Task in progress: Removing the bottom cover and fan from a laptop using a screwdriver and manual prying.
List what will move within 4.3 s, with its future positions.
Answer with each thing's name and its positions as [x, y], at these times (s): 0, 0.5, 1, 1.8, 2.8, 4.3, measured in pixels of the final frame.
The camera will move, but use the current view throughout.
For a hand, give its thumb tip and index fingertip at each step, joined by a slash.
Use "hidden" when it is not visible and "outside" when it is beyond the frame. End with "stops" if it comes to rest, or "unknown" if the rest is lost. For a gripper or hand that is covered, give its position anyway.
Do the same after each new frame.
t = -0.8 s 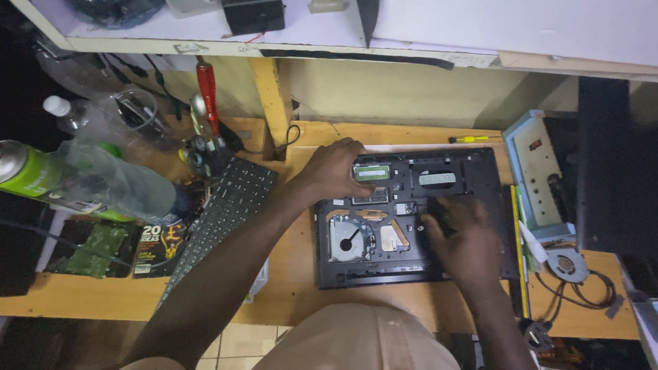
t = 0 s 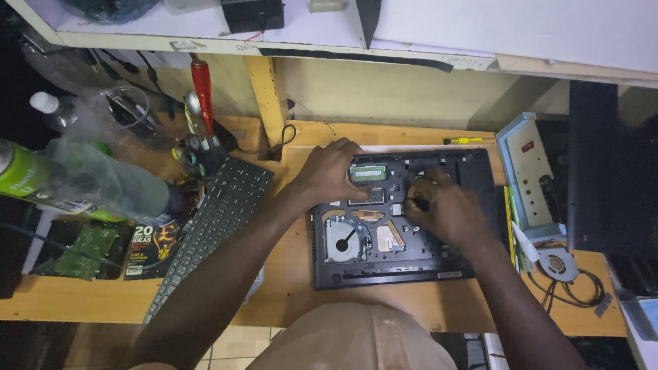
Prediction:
black laptop with exposed internals: [405, 218] [408, 218] [408, 218] [409, 222] [404, 220] [419, 216]
left hand: [368, 193]/[361, 154] [370, 191]/[362, 151] [371, 191]/[363, 151] [337, 187]/[329, 186] [320, 173]/[317, 178] [280, 196]/[277, 181]
right hand: [408, 211]/[413, 190] [428, 183]/[439, 174] [406, 207]/[428, 184] [410, 210]/[427, 191] [438, 202]/[451, 188] [514, 210]/[509, 224]

